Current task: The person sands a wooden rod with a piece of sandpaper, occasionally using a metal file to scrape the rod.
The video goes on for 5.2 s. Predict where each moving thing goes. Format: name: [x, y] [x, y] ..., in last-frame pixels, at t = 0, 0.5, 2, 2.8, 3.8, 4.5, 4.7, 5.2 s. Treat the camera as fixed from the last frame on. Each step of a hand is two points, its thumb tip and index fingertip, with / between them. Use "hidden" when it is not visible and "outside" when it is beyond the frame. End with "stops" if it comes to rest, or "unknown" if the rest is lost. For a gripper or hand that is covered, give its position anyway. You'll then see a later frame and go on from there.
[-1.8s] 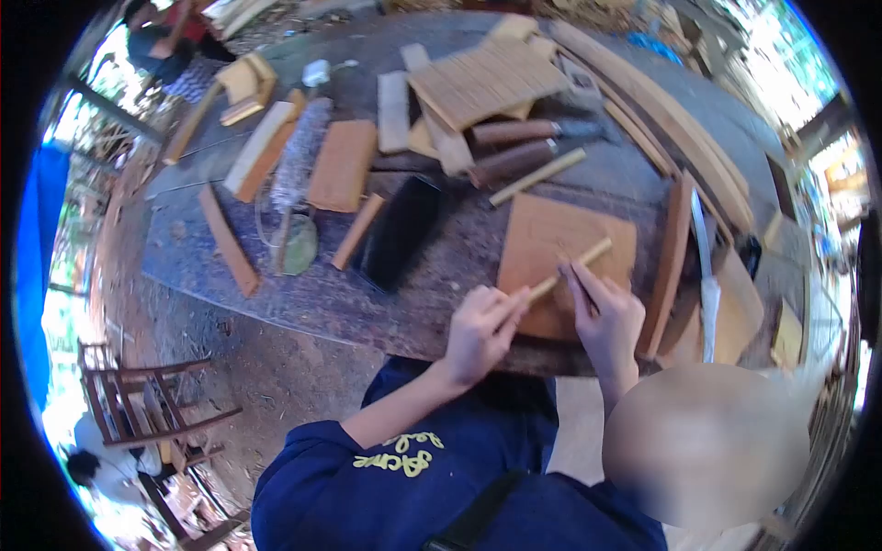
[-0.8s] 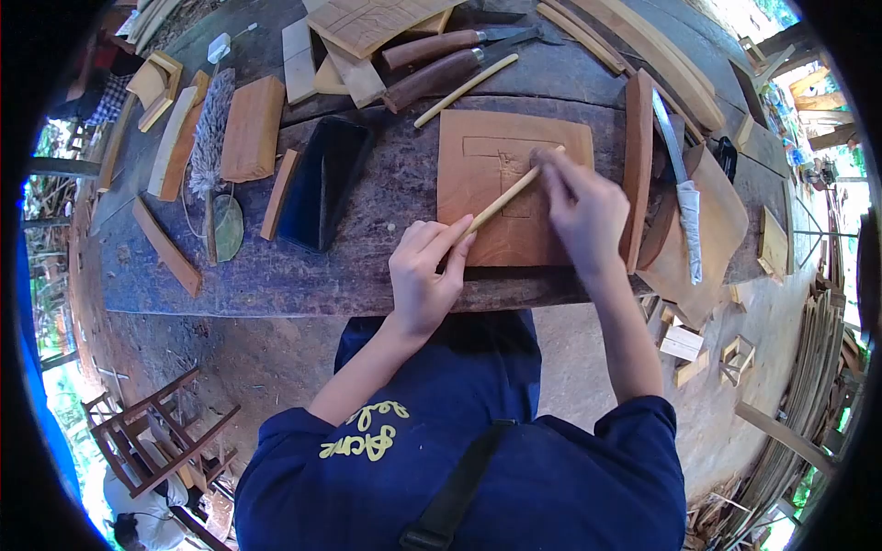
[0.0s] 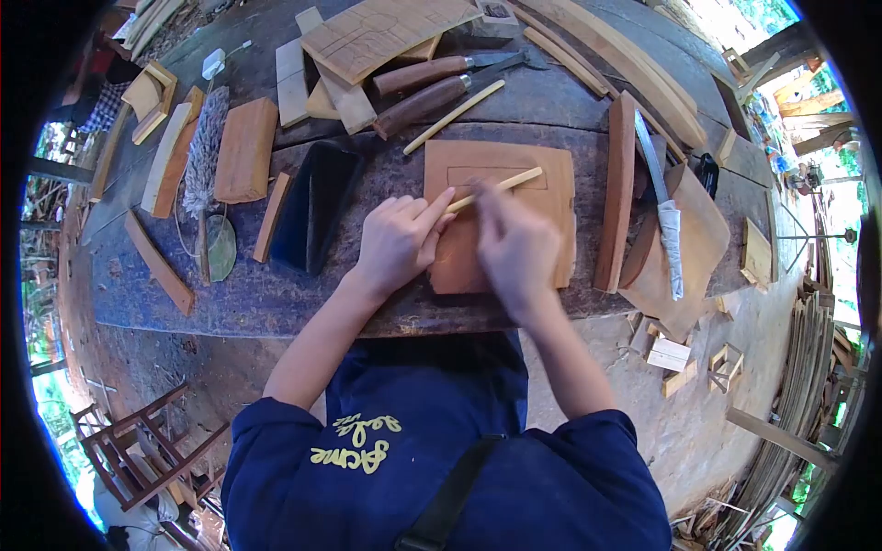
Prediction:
thin pale wooden rod: [489, 191] [484, 194] [488, 194] [478, 192] [466, 200] [467, 198] [473, 199] [479, 201]
folded piece of brown sandpaper: [481, 190] [504, 181] [526, 176] [491, 184] [523, 169] [514, 168] [479, 190] [532, 162]
left hand: [448, 221]/[454, 191] [449, 225]/[454, 202] [443, 220]/[456, 199] [440, 214]/[438, 205] [426, 230]/[424, 209] [425, 235]/[430, 211] [428, 235]/[437, 215] [434, 238]/[447, 218]
right hand: [485, 203]/[481, 192] [510, 191]/[503, 177] [529, 200]/[521, 174] [509, 199]/[497, 173] [529, 188]/[527, 163] [520, 192]/[516, 163] [505, 210]/[494, 184] [535, 183]/[532, 166]

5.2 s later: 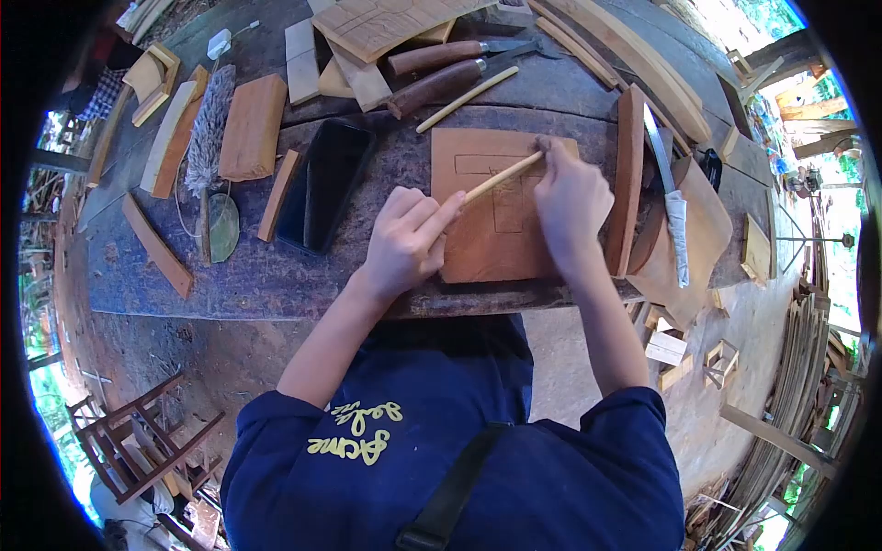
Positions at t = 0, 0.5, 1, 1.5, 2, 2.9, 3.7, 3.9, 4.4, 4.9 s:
thin pale wooden rod: [496, 180] [493, 184] [488, 185] [493, 176] [484, 180] [477, 169] [478, 164] [475, 166] [476, 168] [440, 167]
folded piece of brown sandpaper: [546, 146] [497, 168] [528, 146] [510, 149] [521, 139] [495, 150] [499, 143] [482, 147] [492, 149] [578, 204]
left hand: [449, 217]/[464, 196] [441, 234]/[462, 198] [447, 223]/[467, 199] [446, 229]/[464, 195] [450, 220]/[462, 194] [441, 200]/[443, 194] [439, 195]/[448, 182] [439, 199]/[445, 183] [433, 194]/[442, 186] [412, 176]/[413, 163]
right hand: [549, 167]/[546, 150] [514, 192]/[504, 167] [539, 159]/[522, 146] [520, 159]/[508, 146] [525, 149]/[516, 139] [502, 162]/[495, 144] [506, 155]/[497, 141] [502, 154]/[493, 139] [497, 154]/[487, 135] [581, 208]/[578, 171]

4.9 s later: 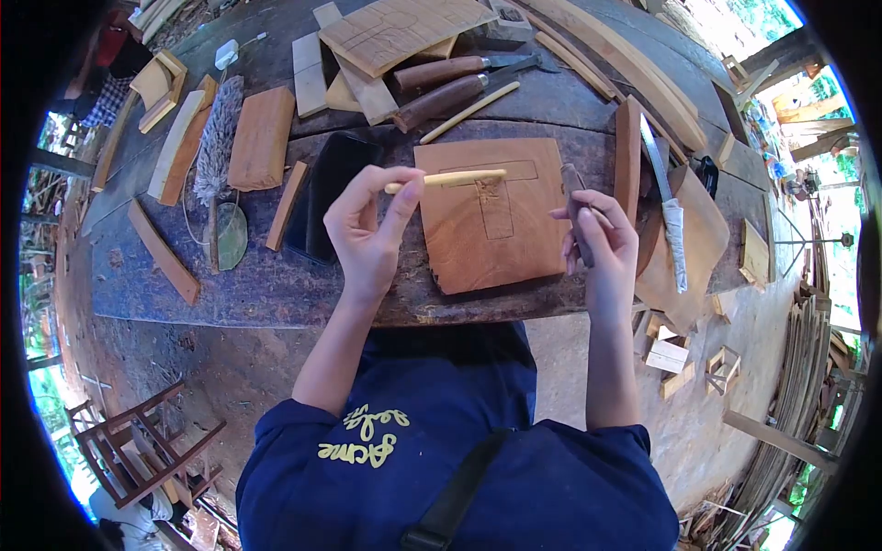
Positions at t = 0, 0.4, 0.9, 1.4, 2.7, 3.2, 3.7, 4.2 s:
thin pale wooden rod: [446, 179] [494, 189] [513, 224] [518, 216] [517, 216] [516, 219] [513, 221] [512, 211]
folded piece of brown sandpaper: [577, 214] [610, 219] [588, 237] [552, 200] [556, 191] [551, 191] [545, 195] [553, 181]
left hand: [420, 187]/[421, 175] [429, 133]/[455, 136] [455, 232]/[457, 216] [482, 247]/[487, 224] [480, 250]/[480, 234] [481, 248]/[484, 235] [483, 250]/[482, 232] [476, 242]/[478, 228]
right hand: [580, 217]/[577, 182] [660, 238]/[586, 194] [594, 222]/[571, 240] [553, 209]/[562, 186] [555, 197]/[558, 178] [545, 197]/[562, 201] [537, 202]/[556, 202] [549, 182]/[564, 188]

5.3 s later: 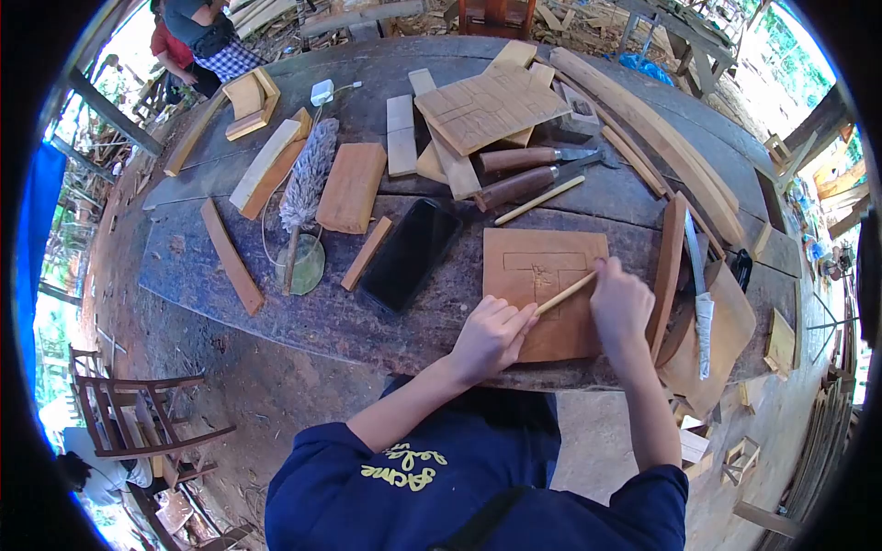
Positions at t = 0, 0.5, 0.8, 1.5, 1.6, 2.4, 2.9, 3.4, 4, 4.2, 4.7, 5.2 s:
thin pale wooden rod: [565, 295] [561, 294] [561, 293] [566, 290] [567, 290] [557, 294] [559, 292] [547, 273] [549, 272] [548, 271] [553, 281] [551, 283]
folded piece of brown sandpaper: [601, 266] [565, 292] [577, 282] [561, 293] [570, 281] [596, 272] [578, 282] [597, 269] [581, 267] [583, 270] [561, 278] [573, 267]
right hand: [596, 266]/[604, 277] [565, 295]/[572, 298] [578, 290]/[580, 285] [560, 299]/[568, 299] [573, 291]/[577, 291] [593, 270]/[595, 273] [575, 280]/[584, 290] [588, 266]/[598, 278] [575, 260]/[585, 269] [570, 260]/[581, 273] [554, 273]/[565, 278] [567, 261]/[577, 271]

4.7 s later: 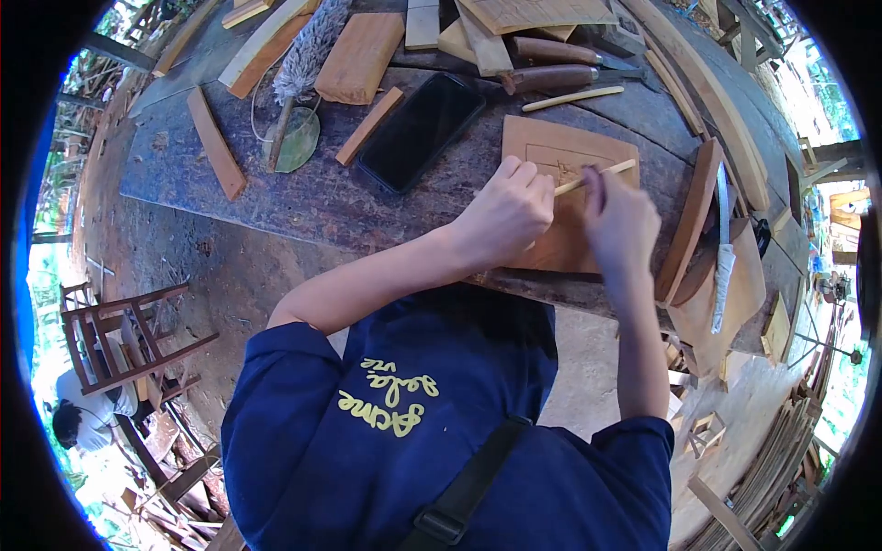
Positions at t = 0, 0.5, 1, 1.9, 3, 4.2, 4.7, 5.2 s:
thin pale wooden rod: [584, 180] [581, 183] [581, 184] [581, 189] [584, 189] [580, 188] [561, 177] [654, 200]
folded piece of brown sandpaper: [593, 180] [605, 173] [596, 173] [599, 179] [563, 194] [624, 163] [665, 208] [642, 240]
left hand: [521, 216]/[544, 180] [516, 222]/[539, 185] [529, 213]/[538, 186] [530, 217]/[542, 197] [531, 220]/[544, 199] [533, 220]/[543, 203] [538, 167]/[535, 158] [622, 207]/[621, 196]
right hand: [587, 172]/[596, 183] [602, 164]/[608, 179] [592, 170]/[600, 180] [595, 177]/[600, 189] [567, 198]/[568, 209] [622, 159]/[621, 169] [661, 197]/[655, 210] [640, 230]/[625, 233]

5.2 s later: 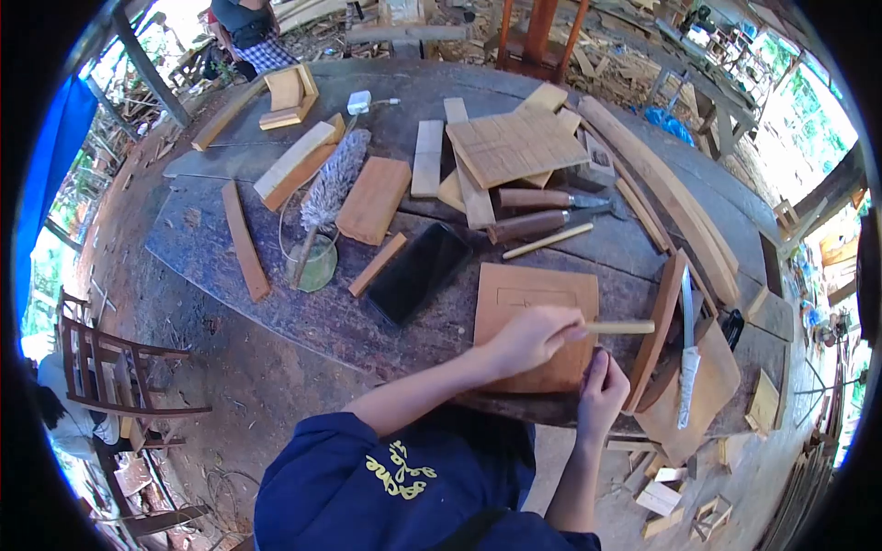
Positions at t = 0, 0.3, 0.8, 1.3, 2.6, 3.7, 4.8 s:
thin pale wooden rod: [606, 328] [582, 328] [558, 346] [557, 342] [573, 371] [555, 357] [560, 360]
folded piece of brown sandpaper: [601, 361] [599, 367] [569, 345] [568, 337] [621, 335] [566, 354] [568, 365]
left hand: [578, 337]/[578, 327] [553, 349]/[559, 342] [533, 359]/[526, 377] [534, 363]/[527, 384] [539, 388]/[544, 413] [526, 362]/[521, 392] [537, 379]/[541, 366]
right hand: [598, 352]/[587, 356] [598, 363]/[590, 364] [567, 350]/[568, 350] [565, 339]/[567, 337] [615, 338]/[615, 350] [566, 355]/[562, 359] [571, 362]/[585, 330]

